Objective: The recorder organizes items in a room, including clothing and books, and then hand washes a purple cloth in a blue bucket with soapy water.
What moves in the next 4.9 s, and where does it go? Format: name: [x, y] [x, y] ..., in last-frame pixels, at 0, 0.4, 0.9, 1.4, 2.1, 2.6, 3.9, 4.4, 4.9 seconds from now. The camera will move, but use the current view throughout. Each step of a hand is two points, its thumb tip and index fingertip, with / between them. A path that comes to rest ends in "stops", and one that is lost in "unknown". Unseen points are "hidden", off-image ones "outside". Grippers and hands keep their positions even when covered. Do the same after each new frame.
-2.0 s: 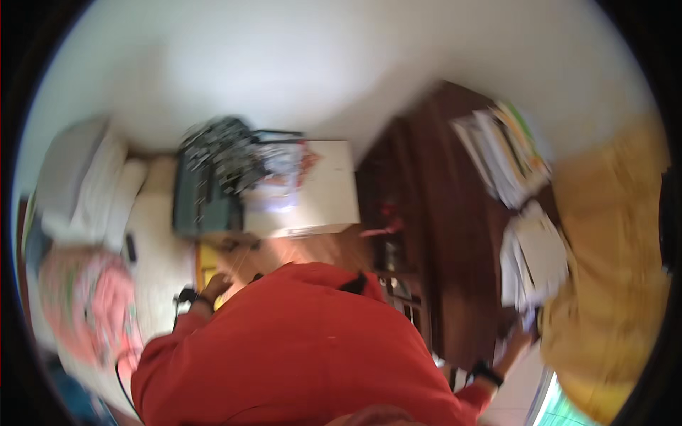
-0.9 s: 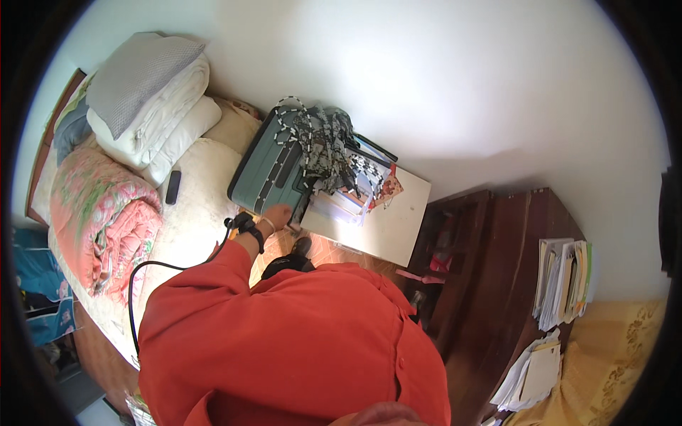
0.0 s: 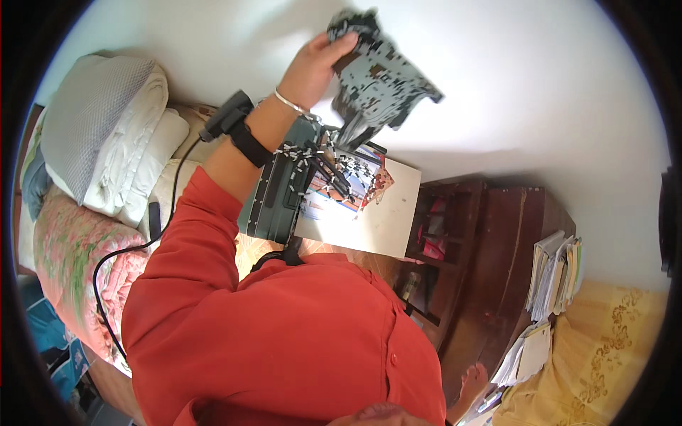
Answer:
camouflage T-shirt: [378, 80] [272, 127] [237, 273] [247, 238] [221, 273] [224, 288] [172, 353] [164, 328] [139, 400]
left hand: [349, 34]/[361, 39] [211, 106]/[245, 104] [190, 263]/[214, 248] [204, 231]/[209, 224] [213, 289]/[207, 270] [147, 300]/[148, 283] [145, 371]/[122, 341] [122, 344]/[110, 331] unknown
right hand: [472, 368]/[475, 363] [451, 279]/[457, 266] [318, 285]/[304, 234] [261, 227]/[246, 213] [173, 246]/[178, 226] [257, 197]/[243, 181] [163, 336]/[156, 323] [112, 313]/[102, 298] outside

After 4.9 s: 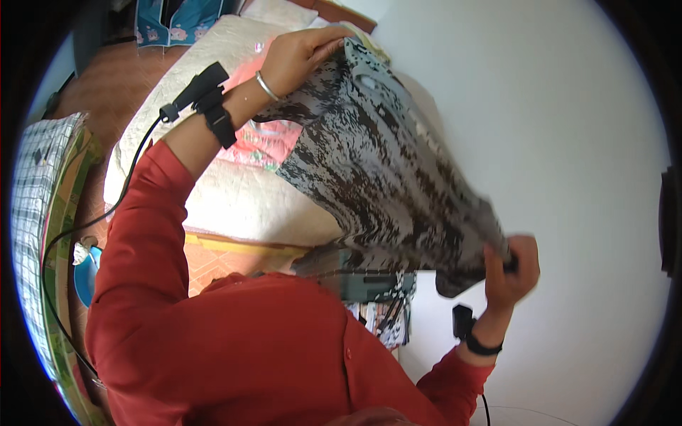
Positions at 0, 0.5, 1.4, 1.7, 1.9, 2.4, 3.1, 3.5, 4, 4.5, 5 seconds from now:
camouflage T-shirt: [384, 181] [340, 193] [318, 139] [278, 157] [274, 179] [298, 191] [339, 257] [362, 195] [384, 10] [294, 94] [352, 42]
left hand: [334, 42]/[346, 32] [406, 115]/[420, 124] [337, 37]/[368, 35] [305, 52]/[330, 54] [322, 69]/[336, 71] [314, 115]/[323, 96] [329, 234]/[328, 223] [374, 131]/[374, 127] outside [253, 107]/[258, 98] outside
right hand: [491, 244]/[502, 241] [402, 144]/[415, 137] [324, 207]/[330, 192] [308, 230]/[314, 223] [314, 238]/[322, 226] [421, 194]/[423, 189] [403, 287]/[403, 265] [418, 194]/[430, 192] [464, 30]/[481, 40] [368, 158]/[370, 150] [468, 95]/[467, 97]

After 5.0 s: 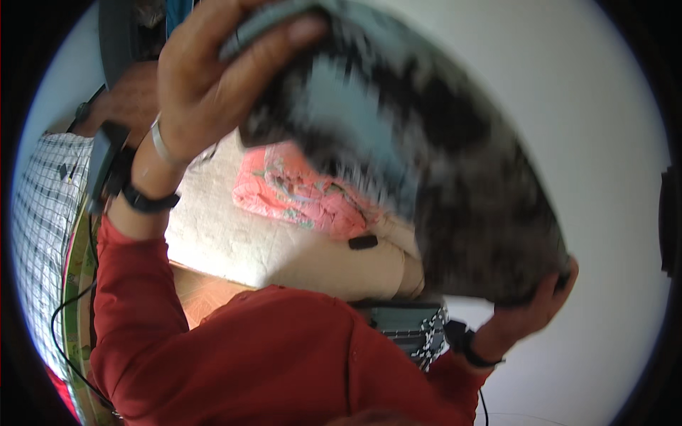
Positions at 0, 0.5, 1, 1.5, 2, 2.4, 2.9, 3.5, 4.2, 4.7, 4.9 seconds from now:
camouflage T-shirt: [416, 149] [369, 182] [359, 102] [332, 146] [333, 182] [332, 175] [335, 190] stops
black-and-white beaded jump ropes: [432, 339] [432, 339] [432, 339] [432, 339] [432, 339] [432, 339] [432, 339] [424, 358] [436, 361] [456, 358] [467, 353]
left hand: [311, 37]/[319, 7] [346, 90]/[340, 74] outside [373, 26]/[365, 28] [260, 179]/[269, 162] [293, 196]/[305, 175] [304, 217]/[308, 194] [305, 309]/[321, 301] [313, 320]/[323, 316] [394, 339]/[407, 333] [423, 350]/[440, 340]
right hand: [555, 265]/[551, 254] [507, 210]/[509, 208] [494, 98]/[491, 96] [478, 137]/[477, 130] [367, 316]/[369, 309] [336, 354]/[340, 351] [349, 390]/[345, 390] [400, 384]/[405, 386] [421, 383]/[424, 385] [446, 377]/[441, 375] [462, 376]/[455, 374]

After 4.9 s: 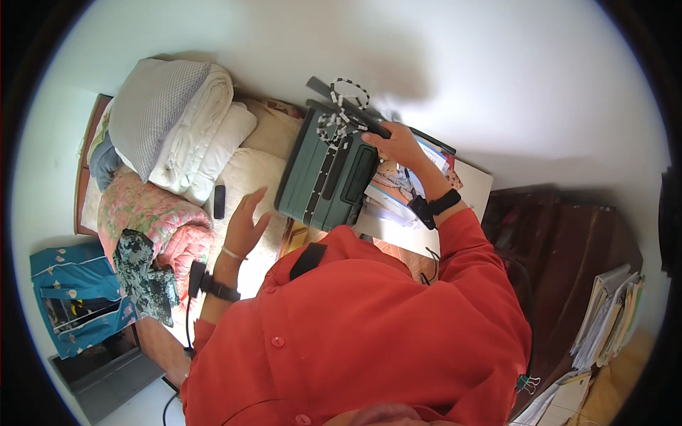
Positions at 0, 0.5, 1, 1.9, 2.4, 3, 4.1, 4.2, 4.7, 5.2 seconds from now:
black-and-white beaded jump ropes: [343, 112] [304, 114] [268, 100] [262, 155] [245, 182] [242, 220] [144, 366] [143, 370] [169, 342] [198, 334]
left hand: [268, 213]/[263, 187] [321, 135]/[303, 101] [264, 108]/[269, 105] [258, 152]/[271, 135] [245, 165]/[258, 161] [246, 186]/[258, 184] [106, 365]/[110, 361] [104, 372]/[107, 369] [171, 330]/[174, 329] [195, 332]/[191, 322]
right hand: [364, 138]/[372, 139] [347, 116]/[357, 123] [330, 114]/[341, 113] [402, 173]/[403, 179] [402, 157]/[396, 159] [282, 214]/[281, 208] [317, 207]/[315, 202] [311, 214]/[309, 209] [274, 243]/[274, 236] [287, 253]/[291, 243]

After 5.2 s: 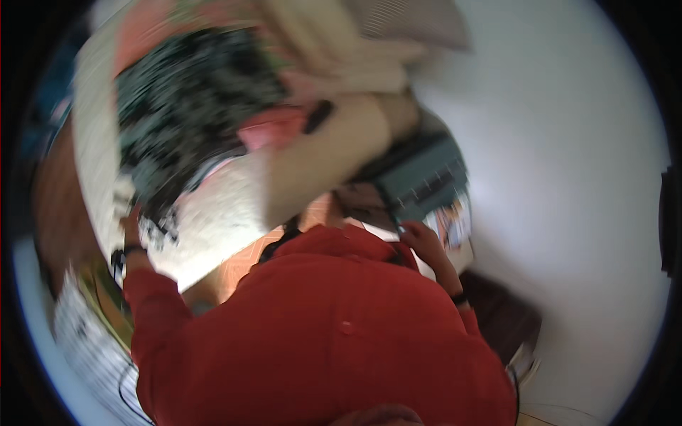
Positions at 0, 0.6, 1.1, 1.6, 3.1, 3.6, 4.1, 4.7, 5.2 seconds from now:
black-and-white beaded jump ropes: [152, 222] [189, 206] [189, 206] [189, 206] [189, 206] [189, 206] [189, 206] hidden hidden
black pen: [461, 230] [461, 230] [450, 227] [453, 245] [425, 219] [426, 236] [437, 277] [433, 304] [435, 271]
small tan plush toy: [461, 214] [461, 214] [461, 214] [461, 214] [268, 183] [233, 171] [242, 164] hidden hidden
left hand: [139, 212]/[143, 197] [201, 216]/[190, 206] [293, 237]/[296, 221] [292, 238]/[292, 226] [258, 190]/[258, 180] [222, 170]/[215, 174] [255, 180]/[254, 181] [434, 230]/[430, 220] [447, 213]/[432, 192]
right hand: [403, 233]/[404, 225] [422, 262]/[421, 263] [447, 232]/[454, 233] [446, 242]/[445, 244] [414, 229]/[413, 224] [421, 242]/[418, 243] [431, 270]/[429, 271] [429, 294]/[427, 295] [433, 263]/[428, 261]

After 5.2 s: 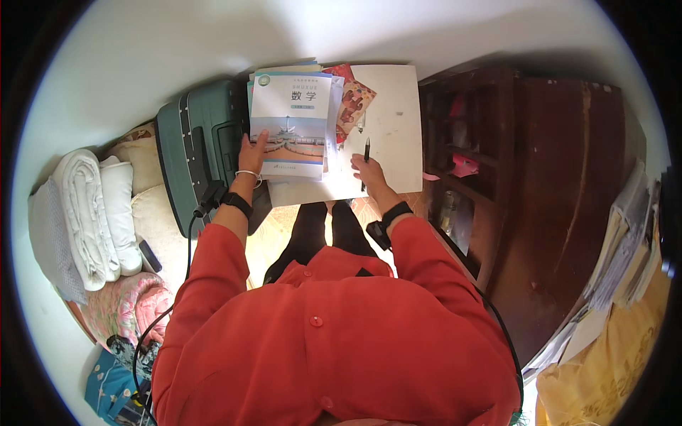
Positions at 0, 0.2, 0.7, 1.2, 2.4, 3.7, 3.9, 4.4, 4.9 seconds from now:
stack of textbooks with a math book on top: [293, 122] [301, 123] [295, 125] [333, 156] [328, 150] [354, 304] outside [597, 352] [611, 326]
black pen: [365, 162] [356, 151] [351, 143] [376, 172] [375, 159] [446, 363] [500, 386] [559, 402] [584, 406]
left hand: [266, 131]/[244, 133] [281, 132]/[254, 132] [283, 134]/[263, 136] [311, 167]/[290, 161] [283, 138]/[298, 144] [187, 369]/[248, 327] outside [604, 397]/[627, 360] [606, 341]/[617, 323]
right hand: [353, 158]/[351, 159] [343, 144]/[341, 150] [340, 136]/[335, 145] [363, 170]/[353, 175] [367, 156]/[355, 160] [382, 353]/[378, 341] outside [571, 408]/[580, 393] [597, 396]/[598, 384]

